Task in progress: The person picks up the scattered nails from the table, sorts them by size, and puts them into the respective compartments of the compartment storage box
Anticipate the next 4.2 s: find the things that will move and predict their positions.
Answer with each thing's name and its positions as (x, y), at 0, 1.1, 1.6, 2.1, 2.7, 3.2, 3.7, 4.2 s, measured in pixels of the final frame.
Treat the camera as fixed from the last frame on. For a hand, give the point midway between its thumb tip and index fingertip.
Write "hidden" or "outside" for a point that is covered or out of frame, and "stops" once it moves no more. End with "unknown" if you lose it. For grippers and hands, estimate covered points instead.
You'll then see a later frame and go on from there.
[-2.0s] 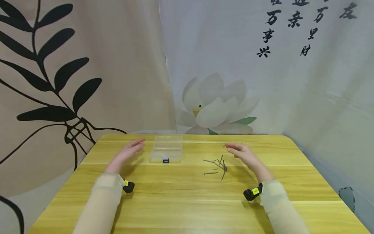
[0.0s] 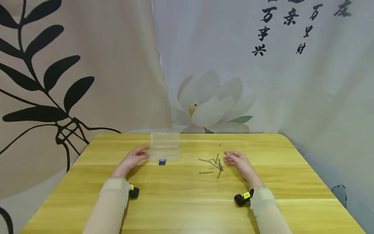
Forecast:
long steel nail: (220, 164) (220, 164) (220, 164) (220, 164) (216, 165) (214, 162) (215, 147) (212, 144)
right hand: (222, 153) (219, 158) (216, 159) (215, 160) (216, 161) (215, 160) (216, 149) (214, 146)

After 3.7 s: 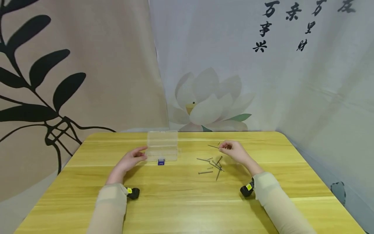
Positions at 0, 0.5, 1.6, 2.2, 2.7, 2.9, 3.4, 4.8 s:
long steel nail: (214, 147) (212, 144) (177, 143) (169, 148) (168, 150) stops
right hand: (216, 149) (213, 146) (178, 145) (171, 148) (171, 149) (172, 148) (196, 142) (218, 158)

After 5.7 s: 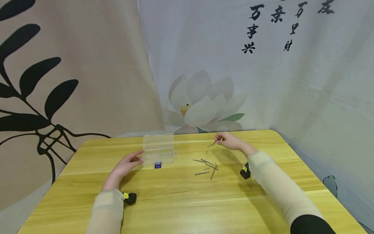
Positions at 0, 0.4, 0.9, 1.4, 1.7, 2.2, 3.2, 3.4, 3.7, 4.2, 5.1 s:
long steel nail: (212, 144) (212, 142) (205, 145) (188, 143) (176, 143) (165, 150) stops
right hand: (212, 142) (212, 140) (205, 143) (189, 143) (178, 142) (167, 148) (191, 151) (201, 157) (207, 162) (208, 164) (209, 166)

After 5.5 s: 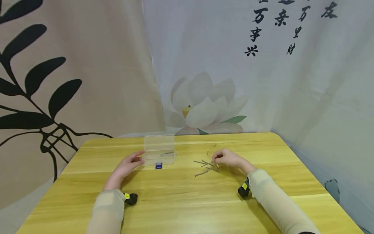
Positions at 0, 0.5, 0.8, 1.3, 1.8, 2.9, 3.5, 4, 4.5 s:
long steel nail: (207, 164) (204, 153) (201, 153) (179, 150) (166, 153) stops
right hand: (210, 162) (208, 151) (204, 151) (183, 149) (168, 150) (202, 161) (214, 169) (215, 172) (217, 172)

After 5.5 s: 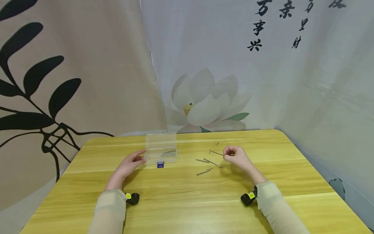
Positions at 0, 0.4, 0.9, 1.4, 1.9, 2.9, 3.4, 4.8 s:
long steel nail: (217, 153) (204, 147) (175, 144) (168, 152) stops
right hand: (221, 156) (206, 149) (178, 147) (170, 151) (177, 147) (201, 158) (202, 159) (206, 152)

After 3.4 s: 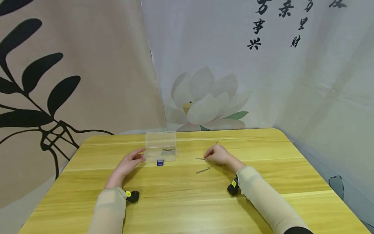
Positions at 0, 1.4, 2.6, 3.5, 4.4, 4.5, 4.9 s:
short steel nail: (206, 158) (209, 153) (179, 144) (165, 148) stops
right hand: (201, 158) (205, 151) (176, 144) (163, 148) (167, 146) (171, 146) (195, 155)

